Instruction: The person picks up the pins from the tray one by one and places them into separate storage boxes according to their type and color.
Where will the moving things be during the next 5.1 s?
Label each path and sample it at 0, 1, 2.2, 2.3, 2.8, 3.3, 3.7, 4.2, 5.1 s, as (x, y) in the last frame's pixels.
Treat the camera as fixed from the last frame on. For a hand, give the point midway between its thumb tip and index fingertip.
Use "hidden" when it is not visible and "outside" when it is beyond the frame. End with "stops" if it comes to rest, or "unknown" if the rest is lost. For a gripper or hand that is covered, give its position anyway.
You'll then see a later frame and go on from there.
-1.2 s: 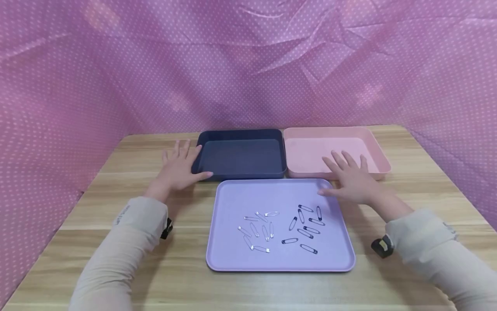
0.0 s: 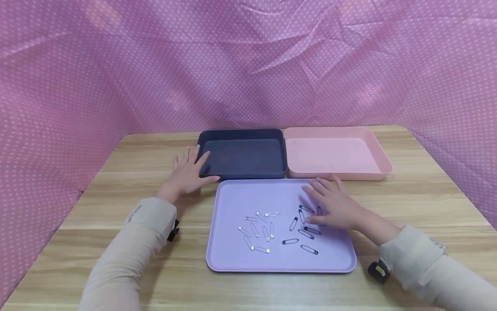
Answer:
black safety pin: (306, 209) (306, 209) (306, 209) (306, 209) (303, 203) (295, 193) (290, 183) (288, 176) (279, 166)
right hand: (300, 202) (301, 207) (303, 207) (303, 207) (301, 203) (294, 193) (289, 184) (285, 177) (279, 166)

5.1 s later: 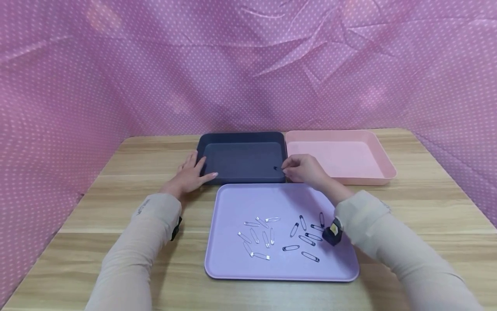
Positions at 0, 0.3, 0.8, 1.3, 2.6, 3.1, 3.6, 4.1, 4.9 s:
black safety pin: (280, 170) (275, 167) (269, 164) (261, 163) (254, 165) stops
right hand: (280, 170) (276, 168) (269, 164) (262, 163) (253, 164) (252, 163) (252, 163) (252, 162) (261, 165)

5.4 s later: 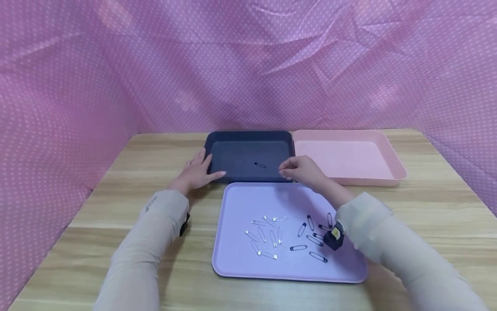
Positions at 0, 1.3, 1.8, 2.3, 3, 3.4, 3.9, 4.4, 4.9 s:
black safety pin: (329, 220) (329, 220) (329, 220) (329, 220) (330, 221) (330, 221) (325, 210) (321, 196) (312, 181)
right hand: (276, 171) (307, 201) (319, 207) (324, 217) (325, 222) (327, 223) (321, 212) (316, 196) (309, 183)

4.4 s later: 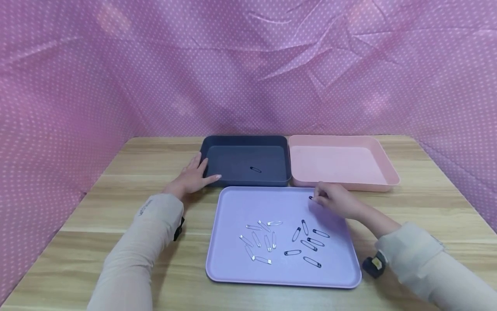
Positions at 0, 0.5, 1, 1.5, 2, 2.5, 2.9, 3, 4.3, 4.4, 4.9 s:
black safety pin: (315, 200) (307, 185) (300, 176) (291, 169) (279, 163) (272, 161) (264, 159) (263, 159) (258, 165) stops
right hand: (311, 199) (303, 187) (299, 177) (291, 171) (279, 165) (271, 163) (263, 161) (262, 161) (258, 165) stops

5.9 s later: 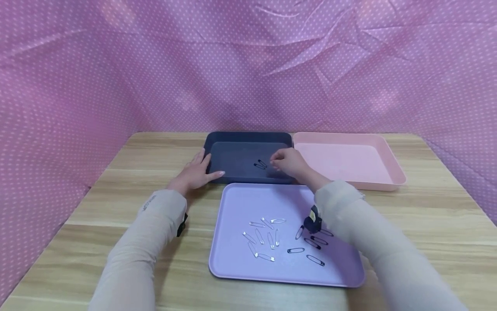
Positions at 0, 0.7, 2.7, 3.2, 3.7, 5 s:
black safety pin: (325, 232) (325, 232) (325, 232) (324, 232) (324, 234) (305, 203)
right hand: (267, 162) (278, 173) (318, 225) (321, 233) (322, 233) (304, 203)

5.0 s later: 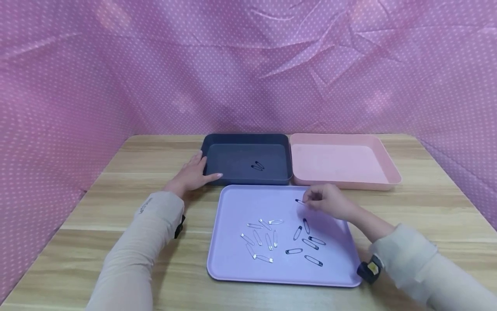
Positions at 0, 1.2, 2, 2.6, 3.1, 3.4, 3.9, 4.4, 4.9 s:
black safety pin: (302, 203) (282, 178) (269, 163) (263, 160) stops
right hand: (301, 204) (281, 177) (269, 165) (263, 161) (261, 160) (261, 159) (261, 160) (260, 158) (269, 162)

